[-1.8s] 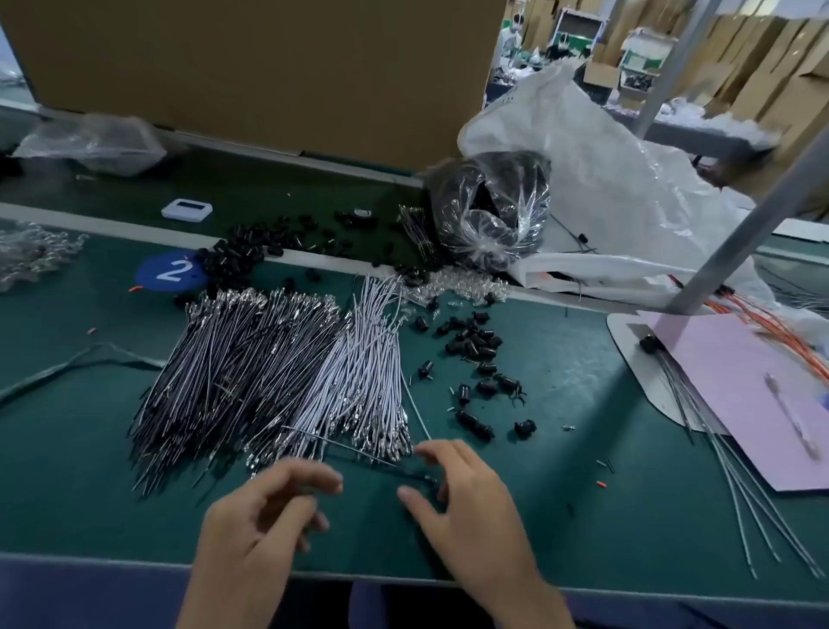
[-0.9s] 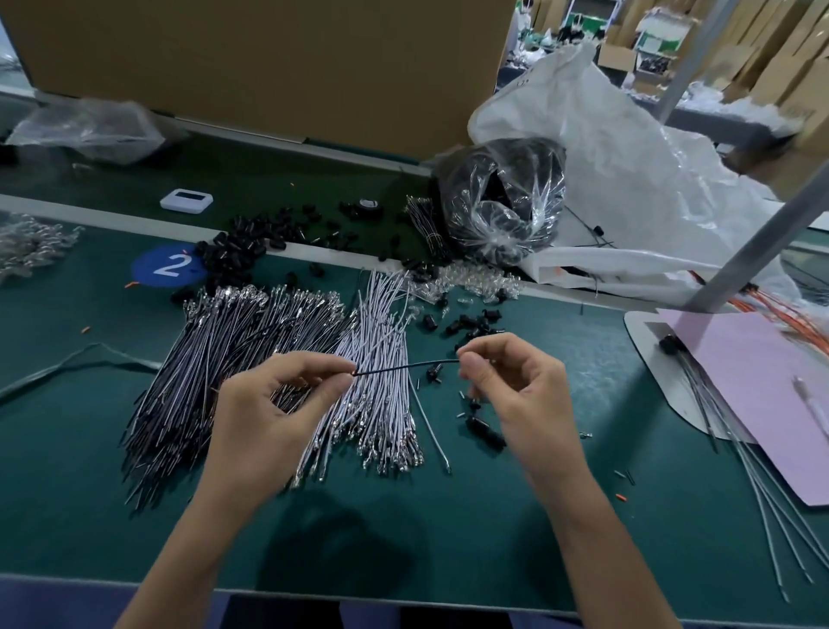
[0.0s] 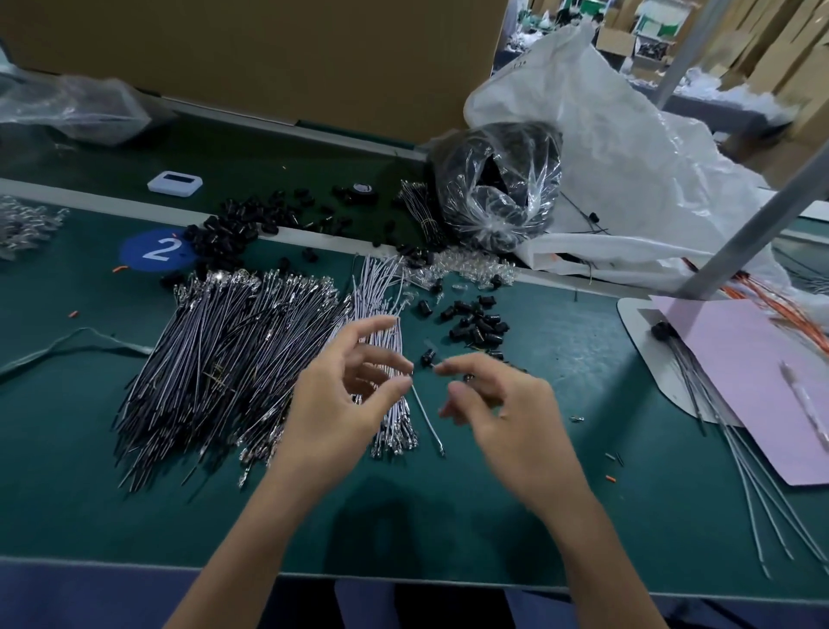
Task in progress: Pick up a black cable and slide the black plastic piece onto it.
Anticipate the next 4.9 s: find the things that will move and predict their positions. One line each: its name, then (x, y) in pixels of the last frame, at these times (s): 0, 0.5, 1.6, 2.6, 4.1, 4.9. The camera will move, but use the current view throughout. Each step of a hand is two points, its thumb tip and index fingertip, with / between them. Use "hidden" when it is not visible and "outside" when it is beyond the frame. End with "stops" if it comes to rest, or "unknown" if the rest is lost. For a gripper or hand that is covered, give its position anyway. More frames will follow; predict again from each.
black cable with metal terminal: (474, 400) (523, 450) (437, 423) (539, 325) (485, 319) (489, 320)
white cable with metal terminal: (424, 412) (431, 438) (441, 402) (537, 326) (475, 322) (471, 319)
left hand: (409, 379)/(405, 332) (412, 416)/(433, 421) (434, 425)/(437, 431) (361, 323)/(367, 310) (423, 321)/(421, 297) (429, 324)/(430, 303)
right hand: (446, 384)/(433, 381) (503, 395)/(504, 402) (428, 367)/(416, 377) (527, 318)/(530, 311) (456, 313)/(457, 308) (463, 308)/(463, 305)

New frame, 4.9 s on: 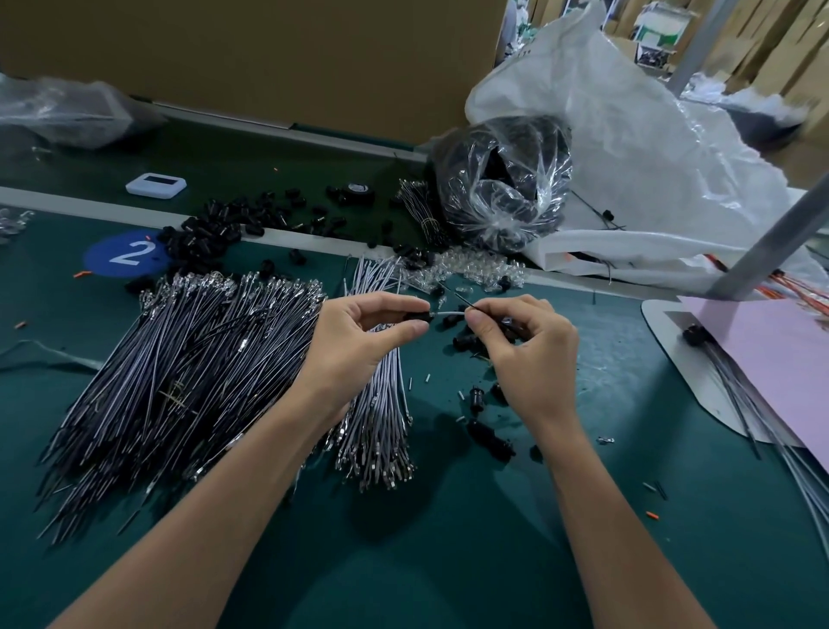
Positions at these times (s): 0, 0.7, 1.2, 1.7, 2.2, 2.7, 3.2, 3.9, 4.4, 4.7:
black cable with metal terminal: (499, 323) (483, 330) (462, 332) (477, 319) (482, 331) (486, 328) (488, 330) (471, 330) (468, 331) (421, 289)
white cable with metal terminal: (477, 320) (465, 335) (468, 335) (472, 335) (469, 347) (469, 342) (467, 346) (459, 335) (460, 335) (421, 285)
black plastic socket: (418, 316) (425, 327) (428, 327) (408, 307) (409, 311) (414, 313) (420, 317) (429, 318) (435, 324) (484, 303)
left hand: (428, 329)/(428, 303) (435, 337)/(435, 316) (435, 332)/(431, 316) (401, 304)/(404, 292) (412, 319)/(408, 297) (419, 323)/(416, 300) (422, 319)/(421, 307) (432, 326)/(424, 312) (425, 314)/(429, 318) (367, 281)/(375, 288)
right hand: (468, 310)/(467, 306) (450, 323)/(450, 319) (439, 332)/(444, 327) (469, 320)/(470, 311) (461, 327)/(461, 317) (466, 324)/(465, 315) (463, 323)/(465, 317) (457, 326)/(444, 300) (442, 331)/(443, 323) (485, 309)/(488, 301)

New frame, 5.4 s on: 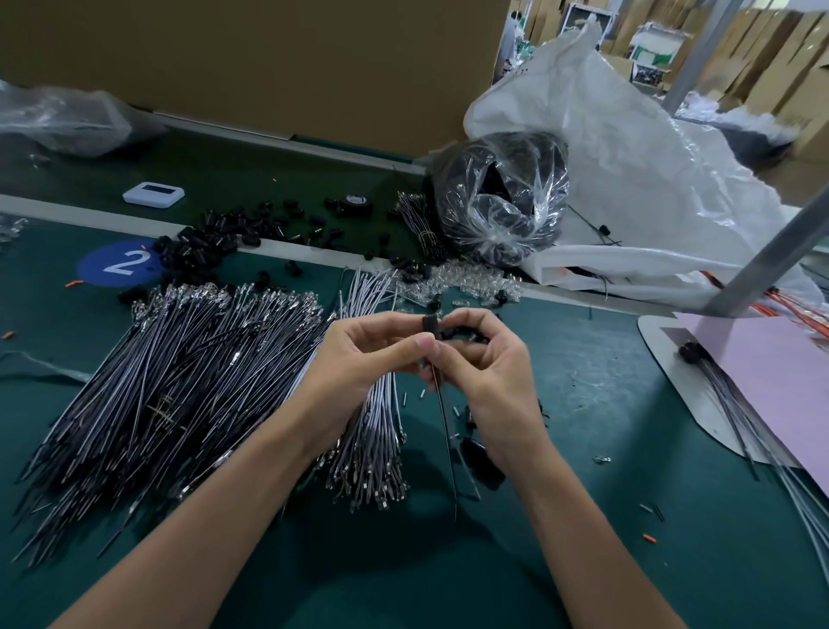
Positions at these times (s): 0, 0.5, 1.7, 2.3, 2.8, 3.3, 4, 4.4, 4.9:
black cable with metal terminal: (443, 418) (437, 394) (433, 403) (438, 406) (439, 412) (438, 398) (426, 404) (440, 412) (427, 410)
white cable with metal terminal: (449, 421) (441, 393) (438, 403) (443, 406) (443, 412) hidden hidden hidden hidden
black plastic socket: (430, 326) (414, 310) (415, 328) (414, 331) (417, 337) (419, 319) (415, 315) (427, 326) (420, 324)
left hand: (430, 344)/(437, 328) (416, 321)/(426, 302) (406, 316)/(414, 303) (407, 320)/(415, 310) (418, 324)/(422, 310) (435, 341)/(436, 301) (432, 332)/(434, 290) (438, 349)/(449, 330) (431, 343)/(439, 326)
right hand: (423, 346)/(439, 325) (417, 350)/(409, 355) (412, 349)/(409, 352) (413, 351)/(409, 350) (415, 351)/(409, 350) (421, 349)/(417, 357) (407, 352)/(407, 357) (419, 356)/(423, 365) (406, 362)/(409, 373)

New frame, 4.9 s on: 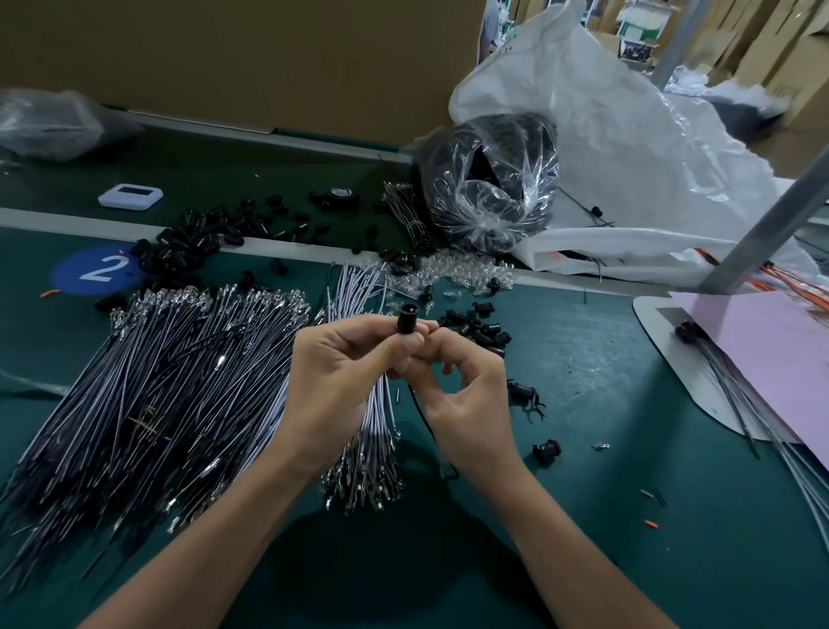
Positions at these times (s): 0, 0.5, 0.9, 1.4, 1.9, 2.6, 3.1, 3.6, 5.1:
black cable with metal terminal: (418, 407) (425, 407) (411, 410) (401, 402) (331, 403) (335, 409) hidden hidden hidden
white cable with metal terminal: hidden (433, 417) (416, 417) (407, 407) (335, 406) hidden hidden hidden hidden
black plastic socket: (407, 319) (422, 321) (410, 327) (395, 308) (388, 314) (405, 325) (422, 336) (428, 342) (434, 357)
small clear bulb: hidden hidden hidden hidden hidden (437, 311) (438, 335) (442, 333) (442, 350)
left hand: (419, 338)/(427, 320) (432, 345)/(432, 306) (435, 351)/(427, 311) (421, 331)/(416, 306) (392, 327)/(395, 316) (407, 340)/(408, 316) (419, 348)/(420, 321) (427, 352)/(429, 331) (430, 367)/(436, 337)
right hand: (395, 359)/(399, 370) (410, 358)/(412, 368) (400, 351)/(400, 365) (387, 360)/(397, 379) (464, 302)/(427, 284) (440, 309)/(434, 305) (441, 330)/(434, 326) (449, 324)/(441, 321) (437, 353)/(452, 356)

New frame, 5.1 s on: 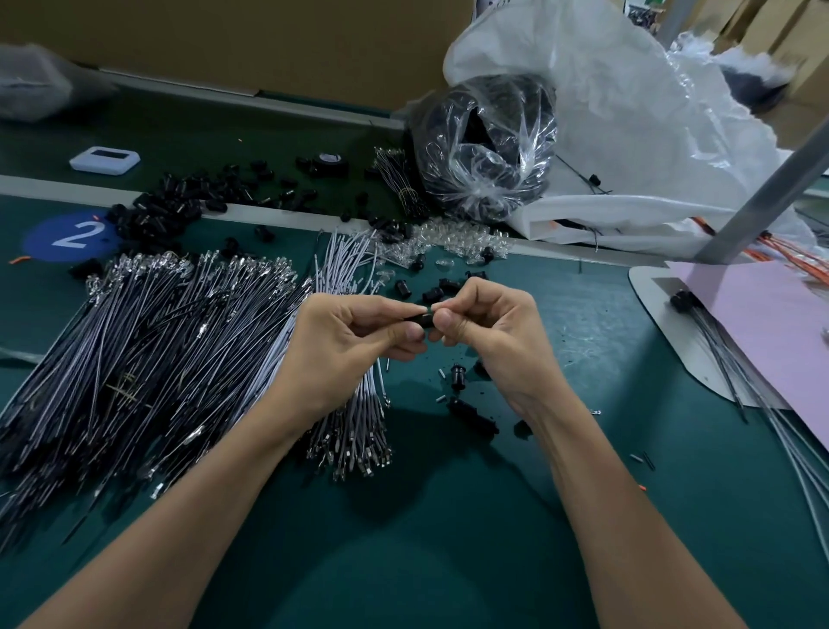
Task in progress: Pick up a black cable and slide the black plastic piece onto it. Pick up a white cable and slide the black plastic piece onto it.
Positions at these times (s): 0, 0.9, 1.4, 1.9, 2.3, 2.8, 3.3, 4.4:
black cable with metal terminal: hidden (707, 298) (598, 343) stops
white cable with metal terminal: hidden (701, 291) (592, 347) stops
black plastic socket: (422, 319) (706, 204) (568, 271) (548, 288) stops
small clear bulb: (431, 311) (706, 189) (562, 260) (542, 279) stops
white cable with metal terminal: hidden hidden hidden hidden (374, 350) (400, 307) (413, 319) (425, 309)
left hand: (419, 332)/(427, 302) (273, 230)/(312, 240) (290, 239)/(324, 248) (298, 245)/(325, 252) (302, 261)/(285, 237) (327, 249)/(348, 270) (316, 295)/(309, 267) (264, 281)/(276, 278)
right hand: (427, 318)/(442, 321) (710, 173)/(695, 188) (554, 257)/(556, 266) (454, 320)/(435, 319) (355, 358)/(391, 362) (397, 323)/(404, 314) (405, 315)/(399, 321) (417, 304)/(413, 313)

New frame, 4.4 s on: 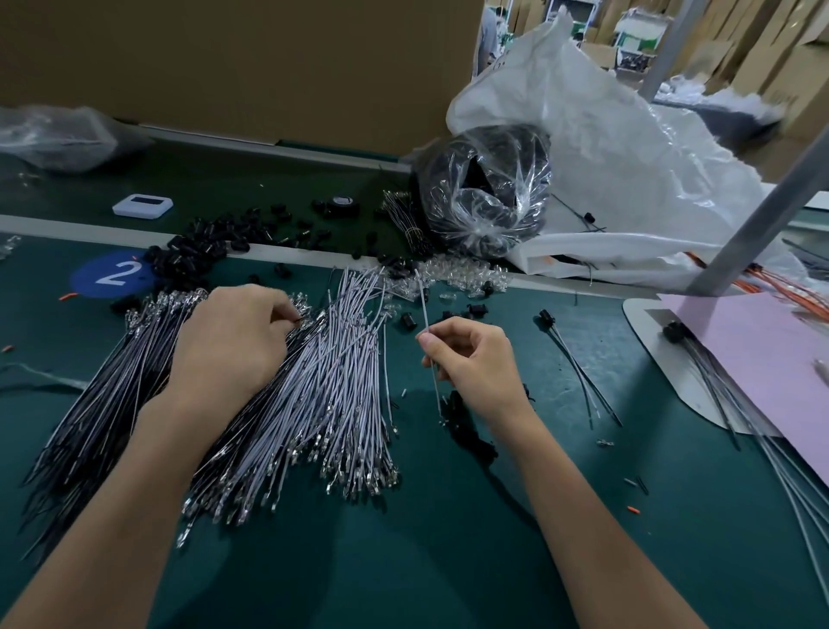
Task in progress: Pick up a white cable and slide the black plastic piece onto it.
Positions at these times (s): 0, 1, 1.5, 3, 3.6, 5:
white cable with metal terminal: (429, 340) (439, 356) (454, 356) (454, 336) (483, 314) (474, 326)
black cable with metal terminal: hidden (427, 360) (452, 359) (451, 337) (481, 317) (471, 329)
black plastic socket: hidden hidden hidden (446, 408) (449, 407) (397, 312)
left hand: (284, 315)/(295, 312) (417, 360)/(447, 357) (430, 390)/(482, 367) (412, 319)/(403, 297) (455, 412)/(464, 396) (406, 317)/(402, 298)
right hand: (421, 335)/(418, 343) (436, 337)/(423, 335) (449, 336)/(435, 332) (438, 328)/(439, 322) (476, 313)/(484, 311) (458, 324)/(461, 319)

